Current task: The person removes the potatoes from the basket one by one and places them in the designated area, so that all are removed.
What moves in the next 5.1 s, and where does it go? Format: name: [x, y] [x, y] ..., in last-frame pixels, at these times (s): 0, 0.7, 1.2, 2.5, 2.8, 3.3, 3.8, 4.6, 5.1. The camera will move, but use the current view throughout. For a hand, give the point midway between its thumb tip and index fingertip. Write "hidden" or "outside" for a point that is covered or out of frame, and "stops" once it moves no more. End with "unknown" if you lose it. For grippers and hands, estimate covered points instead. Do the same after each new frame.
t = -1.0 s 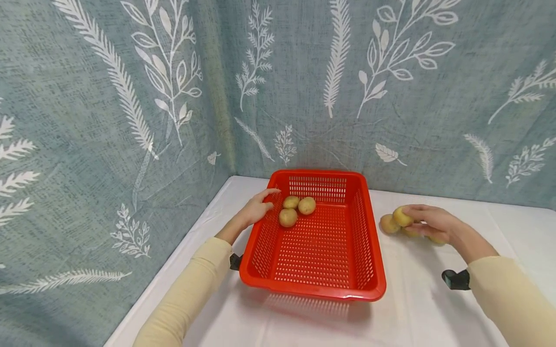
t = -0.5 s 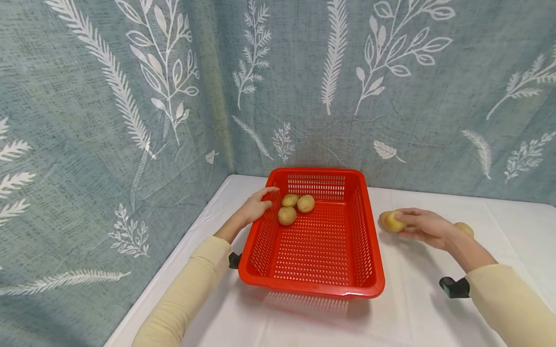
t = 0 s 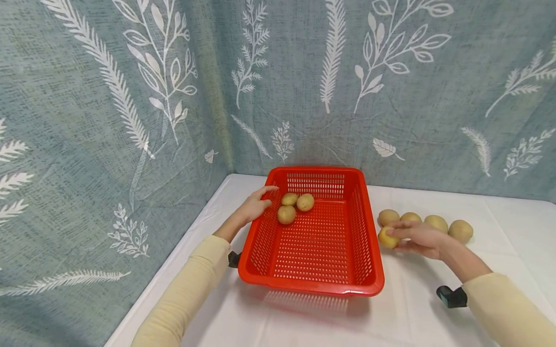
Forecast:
right hand: [370, 230] [371, 235] [373, 229] [397, 189] [398, 172] [385, 161] [366, 158] [332, 163] [316, 170]

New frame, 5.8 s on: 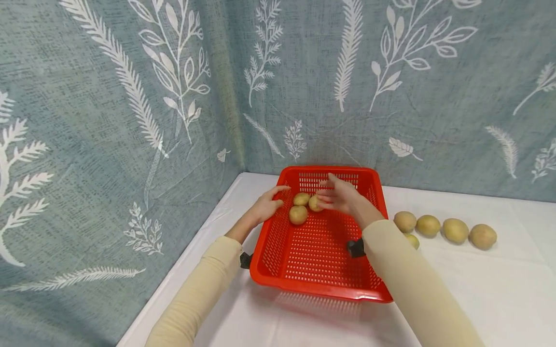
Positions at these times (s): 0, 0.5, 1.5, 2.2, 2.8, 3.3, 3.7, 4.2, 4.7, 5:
pale oval potato: [315, 203] [315, 203] [315, 203] [316, 203] [315, 206] [315, 207] [316, 207] [317, 201] [319, 193] [325, 186]
right hand: [313, 178] [306, 181] [321, 188] [310, 194] [306, 199] [305, 200] [305, 200] [307, 194] [310, 186] [315, 179]

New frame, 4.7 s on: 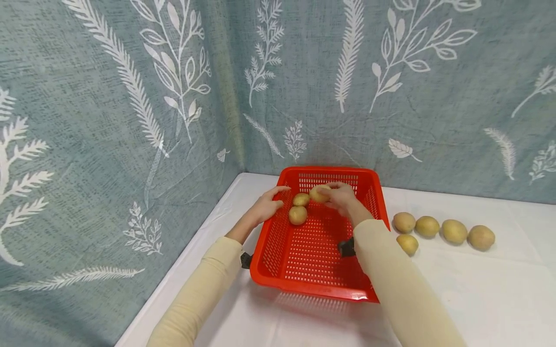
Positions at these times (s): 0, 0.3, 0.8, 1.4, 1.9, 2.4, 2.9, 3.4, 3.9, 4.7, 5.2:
pale oval potato: [319, 194] [325, 186] [342, 179] [356, 174] [378, 177] [401, 186] [418, 194] [431, 207] [436, 227] [433, 248] [432, 248]
right hand: [310, 186] [315, 179] [332, 173] [344, 167] [365, 170] [388, 177] [403, 186] [416, 199] [424, 218] [415, 240] [413, 240]

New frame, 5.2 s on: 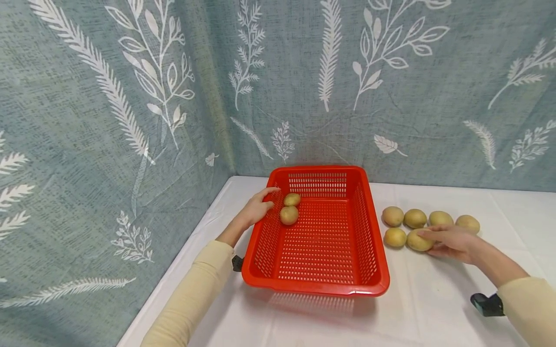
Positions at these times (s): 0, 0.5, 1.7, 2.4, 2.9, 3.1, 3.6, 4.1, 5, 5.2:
right hand: [402, 234] [402, 231] [410, 225] [412, 225] [423, 211] [419, 202] [399, 182] [387, 160] [348, 149] [338, 151]

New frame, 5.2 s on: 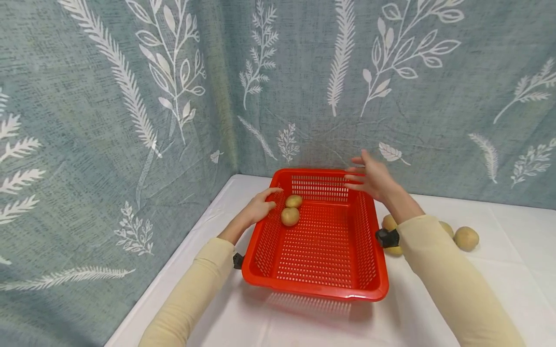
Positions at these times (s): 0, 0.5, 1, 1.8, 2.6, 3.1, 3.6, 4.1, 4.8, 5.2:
round tan potato: [290, 216] [290, 216] [290, 216] [290, 216] [290, 216] [290, 218] [289, 220] [289, 219] [296, 205] [304, 197]
right hand: [343, 156] [323, 161] [308, 170] [302, 181] [285, 204] [282, 211] [277, 213] [277, 213] [285, 201] [293, 191]

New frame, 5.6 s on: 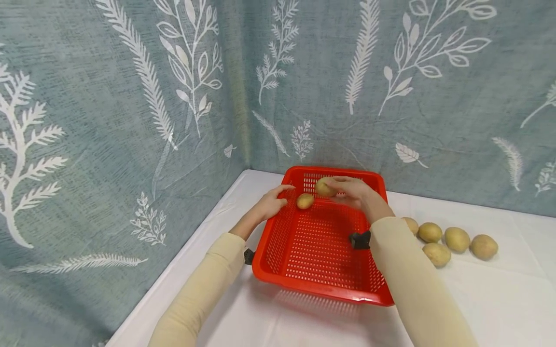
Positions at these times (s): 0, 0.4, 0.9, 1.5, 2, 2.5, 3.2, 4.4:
round tan potato: [327, 187] [340, 180] [358, 176] [385, 178] [410, 184] [435, 199] [468, 227] [466, 260]
right hand: [315, 180] [328, 174] [347, 168] [373, 170] [397, 177] [421, 192] [451, 219] [449, 251]

